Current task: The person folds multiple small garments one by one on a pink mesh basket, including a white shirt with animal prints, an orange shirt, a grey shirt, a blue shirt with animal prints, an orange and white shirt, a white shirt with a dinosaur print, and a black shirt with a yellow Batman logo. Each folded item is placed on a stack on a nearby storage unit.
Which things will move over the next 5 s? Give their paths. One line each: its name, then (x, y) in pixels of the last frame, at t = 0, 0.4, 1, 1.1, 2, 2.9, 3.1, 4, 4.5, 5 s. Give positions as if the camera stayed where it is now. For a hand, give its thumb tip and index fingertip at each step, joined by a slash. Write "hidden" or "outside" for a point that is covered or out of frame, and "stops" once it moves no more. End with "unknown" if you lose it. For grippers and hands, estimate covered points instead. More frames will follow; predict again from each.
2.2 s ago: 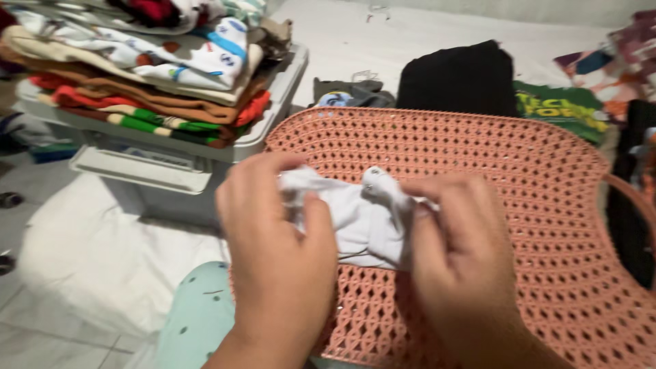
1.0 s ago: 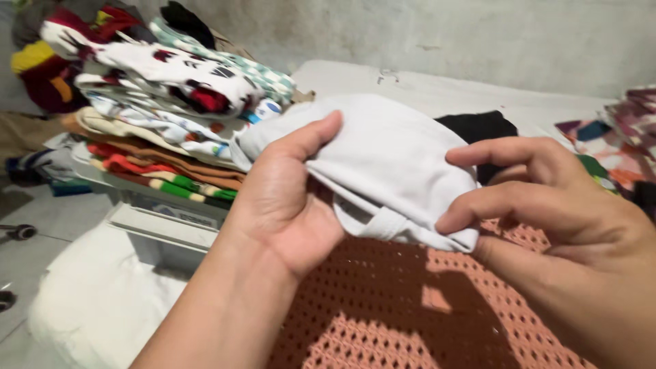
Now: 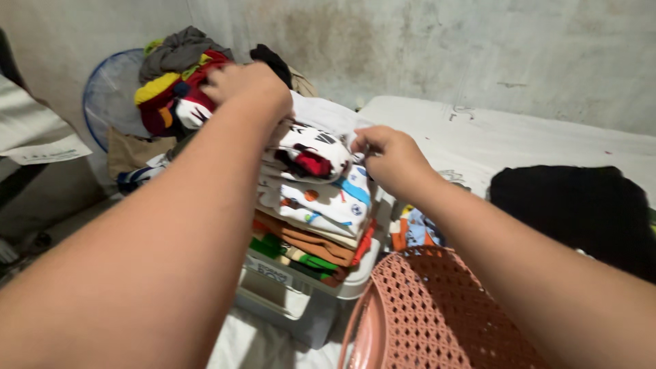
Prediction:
light grey baby garment: (323, 113) (311, 103) stops
white dog-print onesie: hidden hidden (567, 257) (571, 262) outside outside outside outside outside outside
left hand: (289, 113)/(254, 77) (442, 125)/(429, 92) (527, 247)/(508, 242) (525, 246)/(507, 240) outside outside outside outside outside (393, 339)/(418, 336)
right hand: (370, 162)/(354, 150) (474, 165)/(472, 160) (554, 291)/(550, 290) (559, 269)/(560, 275) outside outside outside outside/(529, 345) (506, 356)/(500, 339) outside

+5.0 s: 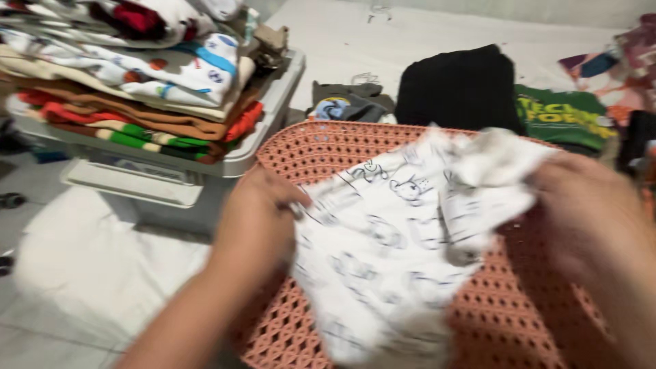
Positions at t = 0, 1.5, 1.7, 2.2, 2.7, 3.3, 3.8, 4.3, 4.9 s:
white dog-print onesie: (400, 236) (428, 204) (425, 204) (441, 219) (434, 228) (422, 236) (441, 255) (434, 257) (356, 251)
left hand: (283, 211)/(304, 204) (323, 281)/(321, 256) (311, 301)/(319, 271) (310, 207)/(303, 209) (325, 240)/(297, 223) (323, 190)/(320, 183) (360, 214)/(360, 209) (376, 230)/(375, 225) (300, 225)/(290, 224)
right hand: (534, 171)/(523, 165) (502, 287)/(501, 264) (508, 273)/(506, 261) (516, 235)/(515, 230) (507, 254)/(516, 239) (518, 210)/(521, 197) (573, 214)/(575, 208) (590, 203)/(606, 208) (403, 258)/(400, 245)

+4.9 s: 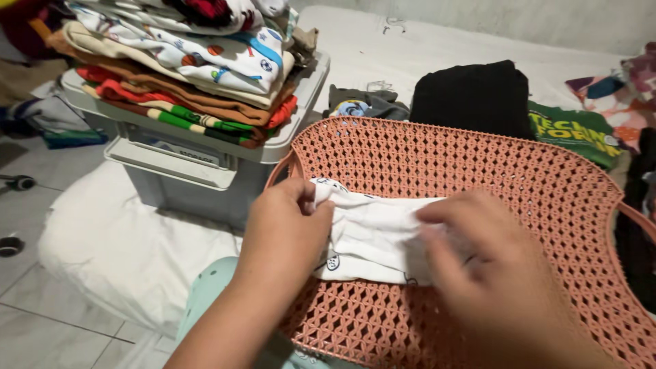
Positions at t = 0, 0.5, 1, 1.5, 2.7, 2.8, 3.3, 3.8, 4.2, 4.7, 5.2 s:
white dog-print onesie: (377, 238) (426, 240) (408, 247) (452, 246) outside outside outside stops
green and tan baby hats: hidden hidden hidden hidden hidden hidden hidden hidden hidden (459, 141) (427, 183)
orange crocodile-print onesie: hidden hidden hidden hidden (477, 147) (477, 147) (477, 147) (477, 147) (471, 122) (464, 91) (484, 140)
left hand: (329, 206)/(318, 206) (405, 232)/(413, 201) (426, 258)/(402, 210) (406, 143)/(455, 168) outside outside outside (484, 134)/(475, 131) (453, 136)/(438, 134) (462, 100)/(444, 99) (481, 151)/(474, 130)
right hand: (430, 240)/(427, 229) (478, 227)/(487, 223) (446, 251)/(467, 235) (463, 302)/(449, 287) outside outside outside (485, 161)/(479, 166) (443, 177)/(449, 185) (445, 119)/(441, 127) (470, 202)/(492, 209)

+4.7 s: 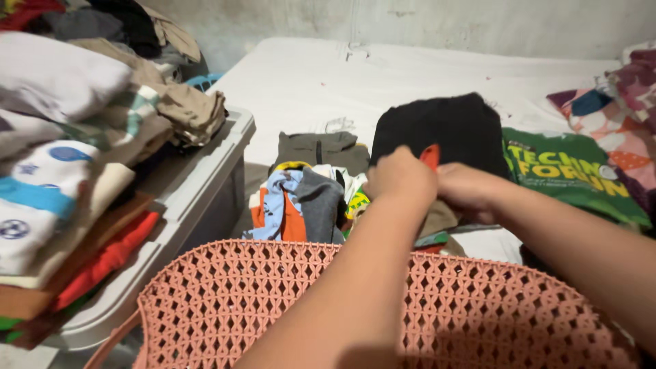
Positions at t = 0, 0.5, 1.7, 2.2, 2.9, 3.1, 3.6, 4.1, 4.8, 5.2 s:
green and tan baby hats: (436, 217) (375, 341) outside outside outside outside outside hidden outside outside
orange crocodile-print onesie: (430, 159) (451, 311) outside outside outside stops
left hand: (432, 167)/(409, 162) (442, 362)/(430, 296) (261, 367)/(353, 358) outside/(264, 348) outside outside outside unknown
right hand: (414, 187)/(411, 195) (453, 345)/(489, 349) outside outside outside outside outside unknown

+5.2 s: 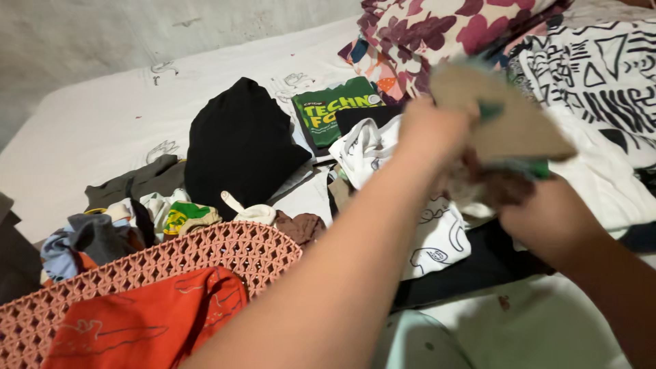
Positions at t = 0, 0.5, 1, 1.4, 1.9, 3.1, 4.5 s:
green and tan baby hats: (497, 123) (456, 169) hidden hidden hidden hidden hidden
orange crocodile-print onesie: (144, 323) (144, 323) outside outside outside (16, 251) (160, 366)
left hand: (474, 109)/(456, 111) (448, 195)/(438, 179) (158, 317)/(94, 310) outside/(98, 361) outside outside outside/(3, 313)
right hand: (503, 204)/(489, 184) (472, 187)/(472, 172) (272, 306)/(258, 276) (210, 284)/(204, 269) (233, 240)/(247, 203) (227, 110)/(222, 101) (278, 243)/(288, 244)

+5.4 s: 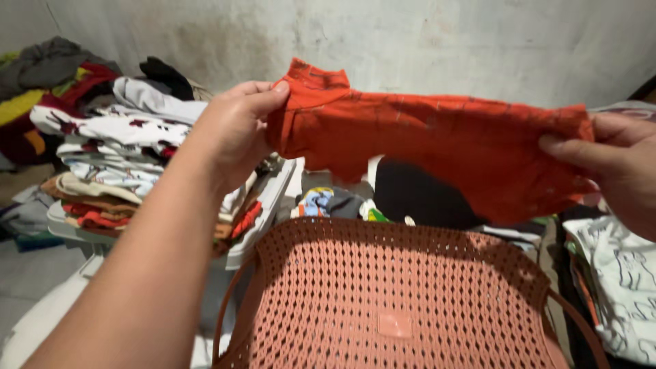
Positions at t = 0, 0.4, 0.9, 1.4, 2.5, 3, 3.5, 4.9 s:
orange crocodile-print onesie: (436, 144) (405, 298) (411, 313) (415, 313) (410, 305) (415, 332) (434, 328) (318, 327)
left hand: (284, 85)/(297, 92) (298, 288)/(291, 295) (312, 293)/(304, 292) (319, 309)/(303, 305) (339, 248)/(326, 232) (300, 320)/(312, 319) (324, 295)/(326, 281) (398, 330)/(399, 316)
right hand: (549, 140)/(532, 137) (495, 343)/(500, 328) (507, 322)/(545, 352) (506, 352)/(531, 351) (487, 287)/(487, 272) (544, 323)/(531, 309) (584, 293)/(576, 292) (405, 346)/(405, 327)

